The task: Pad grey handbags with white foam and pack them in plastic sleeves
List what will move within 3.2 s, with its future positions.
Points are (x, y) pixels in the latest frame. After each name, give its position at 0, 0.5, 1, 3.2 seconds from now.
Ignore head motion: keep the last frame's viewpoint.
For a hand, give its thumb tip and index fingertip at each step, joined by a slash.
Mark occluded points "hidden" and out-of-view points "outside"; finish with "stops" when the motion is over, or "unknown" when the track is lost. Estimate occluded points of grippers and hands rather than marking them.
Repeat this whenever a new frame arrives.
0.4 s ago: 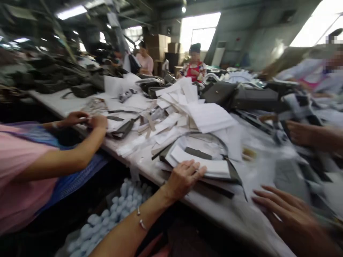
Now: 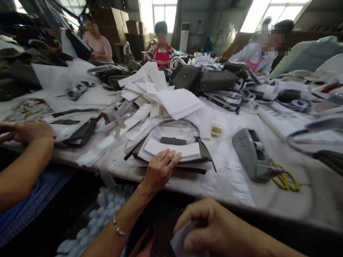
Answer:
translucent wrapping strip: (183, 241) (190, 146) (191, 146) hidden
right hand: (181, 256)/(175, 238) (184, 127)/(182, 127) (183, 126)/(182, 124) unknown

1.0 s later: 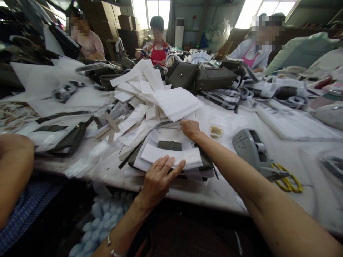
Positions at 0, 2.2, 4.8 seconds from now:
translucent wrapping strip: (190, 148) hidden (184, 156)
left hand: (172, 171)/(184, 163) (171, 171)/(180, 161) (191, 173)/(190, 172)

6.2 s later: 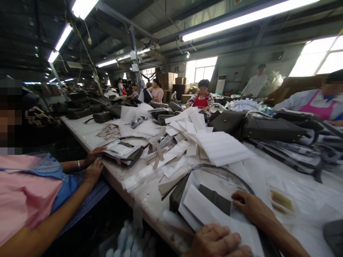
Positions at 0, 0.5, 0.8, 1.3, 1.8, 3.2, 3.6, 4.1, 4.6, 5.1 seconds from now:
white foam pad: (217, 218) (221, 221) (219, 222) (218, 216) (217, 214) (210, 212) (211, 213) (212, 214) (219, 219) (215, 211)
translucent wrapping strip: (241, 220) (240, 221) (240, 221) (244, 231) outside (239, 223) (238, 228) (243, 229) (245, 231) (245, 228)
left hand: outside/(247, 252) outside/(248, 252) outside/(249, 251) (239, 256)/(252, 249) outside/(252, 248) (234, 253)/(235, 245) (239, 251)/(235, 251) outside/(238, 252) (240, 250)/(236, 249) (235, 241)/(238, 250)

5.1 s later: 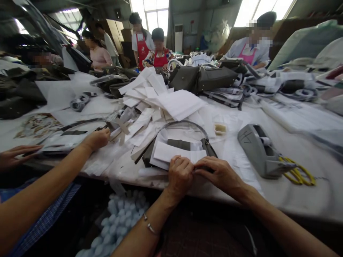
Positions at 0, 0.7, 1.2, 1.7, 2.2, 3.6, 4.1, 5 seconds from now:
left hand: (192, 166)/(194, 169) (197, 163)/(194, 168) (201, 167)/(194, 164) (198, 166)/(196, 169) (206, 177)/(200, 166) (204, 173)/(200, 164) (203, 172)/(200, 164) (208, 176)/(195, 166)
right hand: (197, 172)/(194, 169) (199, 161)/(196, 163) (195, 153)/(197, 158) unknown

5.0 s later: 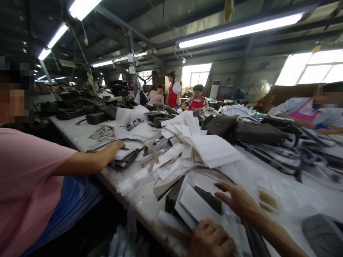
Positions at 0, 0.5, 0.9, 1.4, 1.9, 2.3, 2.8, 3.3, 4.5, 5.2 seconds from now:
grey handbag with strap: (209, 207) (211, 208) (215, 216) (220, 214) (221, 215) (226, 221) (224, 217) (224, 221) (221, 213) (220, 212)
white foam pad: (205, 211) (203, 213) (210, 222) (223, 222) (225, 225) (227, 230) (225, 228) (226, 231) (221, 220) (220, 220)
translucent wrapping strip: (232, 220) (251, 235) (251, 235) (251, 235) (251, 235) (251, 235) (251, 235) (251, 235) (261, 235) (262, 235)
left hand: outside/(231, 245) (208, 230)/(208, 217) (208, 225)/(201, 206) (193, 226)/(199, 225) (190, 227)/(193, 218) (190, 225)/(190, 216) (192, 231)/(198, 220) (192, 231)/(199, 216) (191, 223)/(198, 216) (190, 222)/(198, 217)
right hand: (217, 194)/(213, 187) (202, 207)/(198, 195) (206, 209)/(201, 193) (205, 247)/(203, 201) (202, 232)/(200, 205) (201, 233)/(198, 210) (208, 229)/(197, 213) (207, 230)/(198, 214) outside (299, 215)/(282, 204)

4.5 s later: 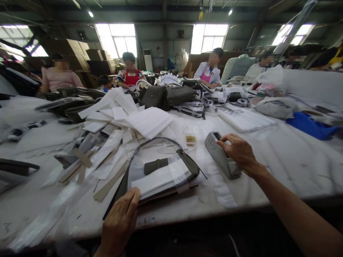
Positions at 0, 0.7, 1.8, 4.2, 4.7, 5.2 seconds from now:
grey handbag with strap: (160, 174) (159, 174) (157, 182) hidden (150, 166) (145, 159)
white foam pad: (160, 179) (160, 179) (158, 187) hidden (137, 166) (143, 158)
translucent wrapping strip: (178, 173) (179, 173) (173, 184) hidden (140, 162) (144, 158)
translucent wrapping strip: hidden (192, 141) outside hidden (114, 193) (112, 209)
left hand: (134, 203)/(141, 192) (134, 203)/(141, 193) (131, 211)/(140, 194) unknown
right hand: (218, 141)/(220, 143) (203, 142)/(196, 140) outside unknown

